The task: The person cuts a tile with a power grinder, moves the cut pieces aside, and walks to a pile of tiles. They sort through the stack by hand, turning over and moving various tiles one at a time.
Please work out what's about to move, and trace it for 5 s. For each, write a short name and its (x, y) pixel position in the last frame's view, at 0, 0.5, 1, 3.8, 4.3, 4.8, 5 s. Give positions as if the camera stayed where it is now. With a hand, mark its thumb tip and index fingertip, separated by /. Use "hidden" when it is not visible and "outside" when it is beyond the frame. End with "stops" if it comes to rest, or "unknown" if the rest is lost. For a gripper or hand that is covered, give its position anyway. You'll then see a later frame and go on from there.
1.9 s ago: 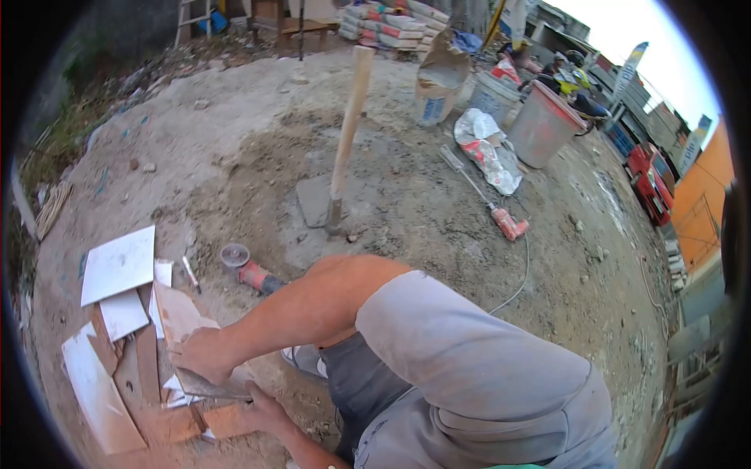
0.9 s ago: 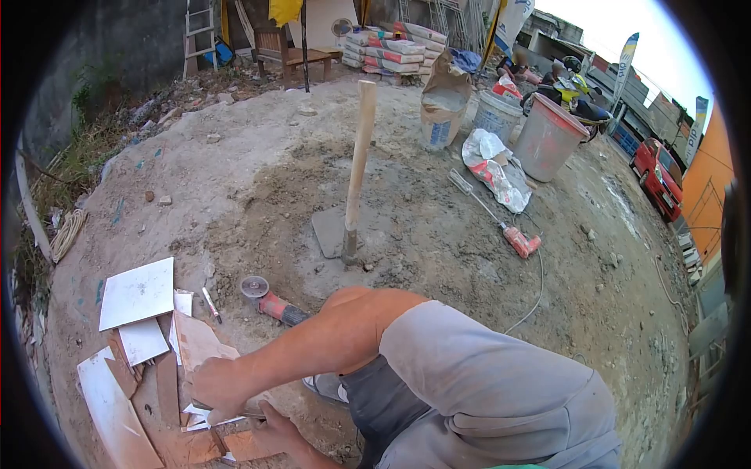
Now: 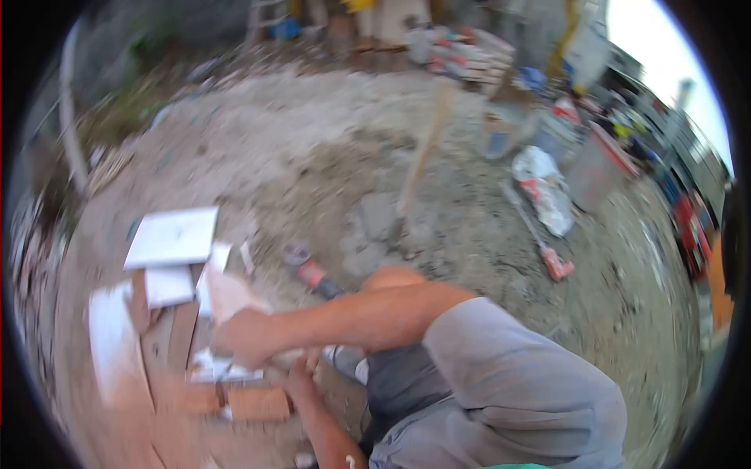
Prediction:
dusty cut tile: (238, 311) (251, 338) (238, 342) hidden hidden hidden hidden
left hand: (302, 355)/(293, 348) (304, 373)/(292, 363) (292, 387)/(280, 379) unknown
right hand: (249, 360)/(246, 350) (261, 328)/(275, 333) (256, 324)/(252, 333) unknown

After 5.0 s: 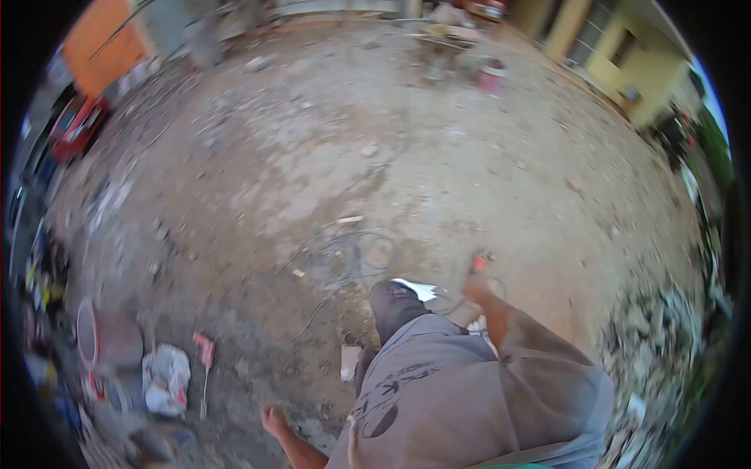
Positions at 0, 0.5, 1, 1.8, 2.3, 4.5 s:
left hand: (275, 406)/(268, 406) (296, 397)/(300, 398) (208, 340)/(219, 345) (95, 289)/(101, 292) (98, 294)/(103, 295) (65, 374)/(67, 375)
right hand: (461, 288)/(463, 288) (393, 229)/(395, 228) (190, 190)/(192, 189) (180, 197)/(184, 198) (109, 199)/(112, 199) (62, 318)/(63, 318)

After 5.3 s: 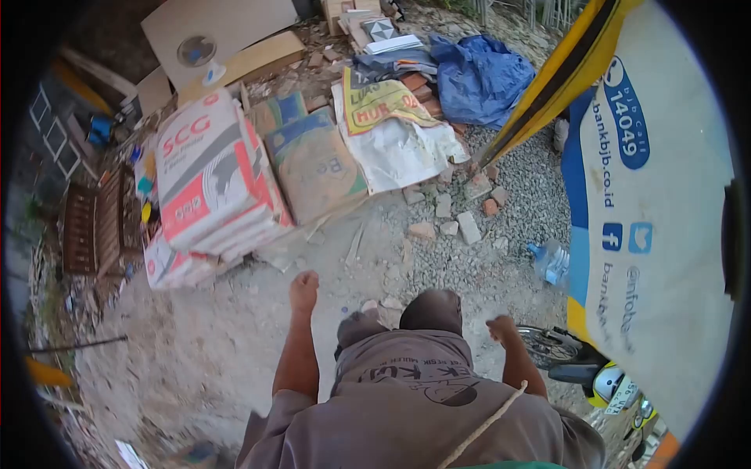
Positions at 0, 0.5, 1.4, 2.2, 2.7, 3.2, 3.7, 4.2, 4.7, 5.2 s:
left hand: (314, 275)/(315, 277) (302, 150)/(306, 153) (305, 71)/(307, 76) (259, 46)/(262, 49) (262, 29)/(264, 31) (268, 25)/(270, 28) (282, 12)/(282, 15) (330, 4)/(331, 7) (347, 4)/(348, 7) (317, 2)/(316, 6)
right hand: (484, 322)/(489, 328) (466, 195)/(471, 194) (406, 52)/(410, 58) (381, 21)/(385, 22) (356, 10)/(359, 11) (356, 15)/(360, 16) (341, 21)/(343, 23) (368, 16)/(370, 19) (359, 14)/(360, 17) (347, 6)/(347, 9)

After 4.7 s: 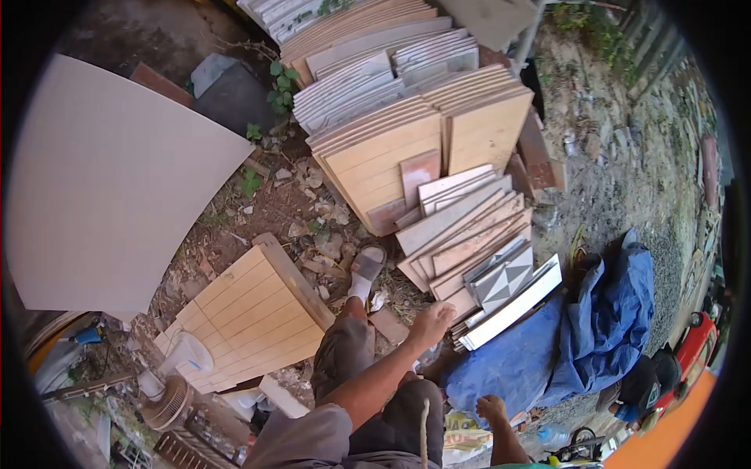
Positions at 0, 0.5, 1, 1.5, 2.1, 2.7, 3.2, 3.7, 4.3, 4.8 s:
left hand: (449, 312)/(448, 309) (290, 158)/(292, 165) (309, 129)/(305, 133) (312, 157)/(316, 161) (394, 249)/(394, 252) (426, 322)/(421, 323) (447, 332)/(439, 331) (437, 344)/(429, 342) (528, 294)/(535, 283) (502, 323)/(495, 314)
right hand: (480, 399)/(479, 402) (448, 335)/(448, 337) (446, 314)/(449, 317) (443, 315)/(444, 318) (453, 345)/(451, 347) (453, 384)/(450, 385) (460, 379)/(456, 381) (481, 347)/(479, 349) (492, 318)/(509, 328) (488, 330)/(504, 335)

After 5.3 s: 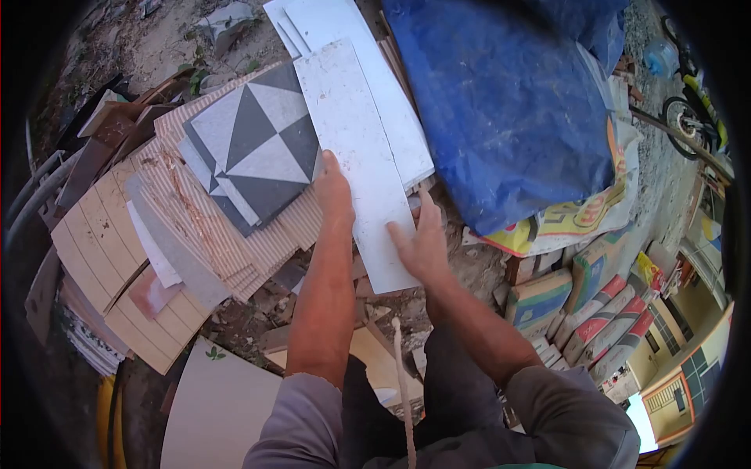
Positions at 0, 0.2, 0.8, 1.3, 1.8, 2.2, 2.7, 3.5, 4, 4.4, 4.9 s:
long white tile: (358, 164) (364, 183) (348, 193) (304, 254) (301, 263) (299, 274) (305, 276) (302, 275) (295, 269) (289, 267) (287, 270)
narrow white tile: (385, 88) (385, 88) (385, 88) (351, 82) (348, 95) (371, 113) (457, 141) (559, 116) stops
left hand: (326, 151)/(348, 157) (328, 166)/(353, 172) (320, 176)/(350, 186) (288, 262)/(313, 256) (293, 277)/(313, 281) (294, 274)/(317, 283) (309, 276)/(325, 282) (303, 273)/(320, 278) (295, 268)/(315, 277) (283, 268)/(304, 276) (283, 267)/(303, 275)
right hand: (389, 228)/(424, 190) (403, 230)/(402, 211) (386, 239)/(384, 226) (360, 142)/(401, 100) (361, 154)/(399, 110) (388, 160)/(400, 129) (501, 196)/(475, 167) (538, 165)/(577, 151) (362, 128)/(389, 82) (360, 118)/(404, 82) (384, 102)/(399, 96)

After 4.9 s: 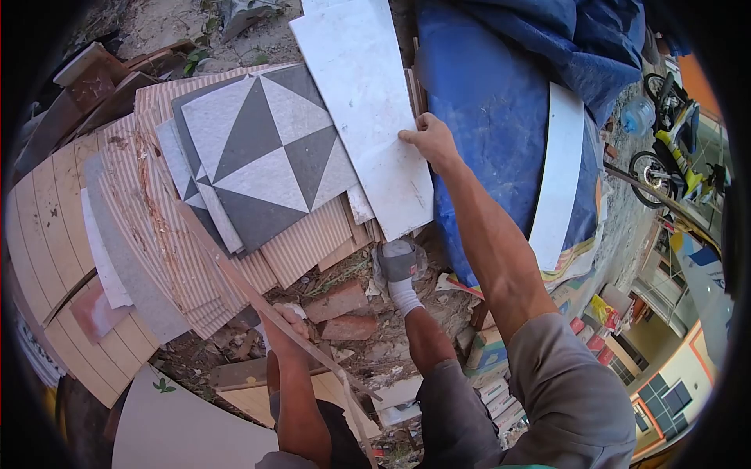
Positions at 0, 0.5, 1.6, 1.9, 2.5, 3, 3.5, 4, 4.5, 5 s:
long white tile: (268, 311) (263, 309) (241, 306) (234, 303) (240, 299) (240, 294) (246, 270) (391, 162) (382, 108) (371, 110)
wide white tile: (366, 117) (347, 124) (383, 124) (401, 118) (379, 107) (376, 111) (352, 143) (352, 143) hidden hidden
left hand: (261, 307)/(284, 318) (263, 311)/(284, 320) (244, 318)/(269, 324) (236, 316)/(259, 324) (233, 314)/(255, 304) (235, 313)/(252, 301) (238, 313)/(255, 295) (315, 325)/(320, 317) (320, 319)/(323, 313) (324, 314)/(328, 310)
right hand: (401, 134)/(415, 131) (391, 129)/(395, 145) (421, 125)/(411, 136) (436, 108)/(425, 120) (396, 115)/(409, 121) (389, 117)/(412, 117) (320, 323)/(318, 315) (410, 132)/(399, 150) (403, 80)/(413, 100) (382, 124)/(399, 109)

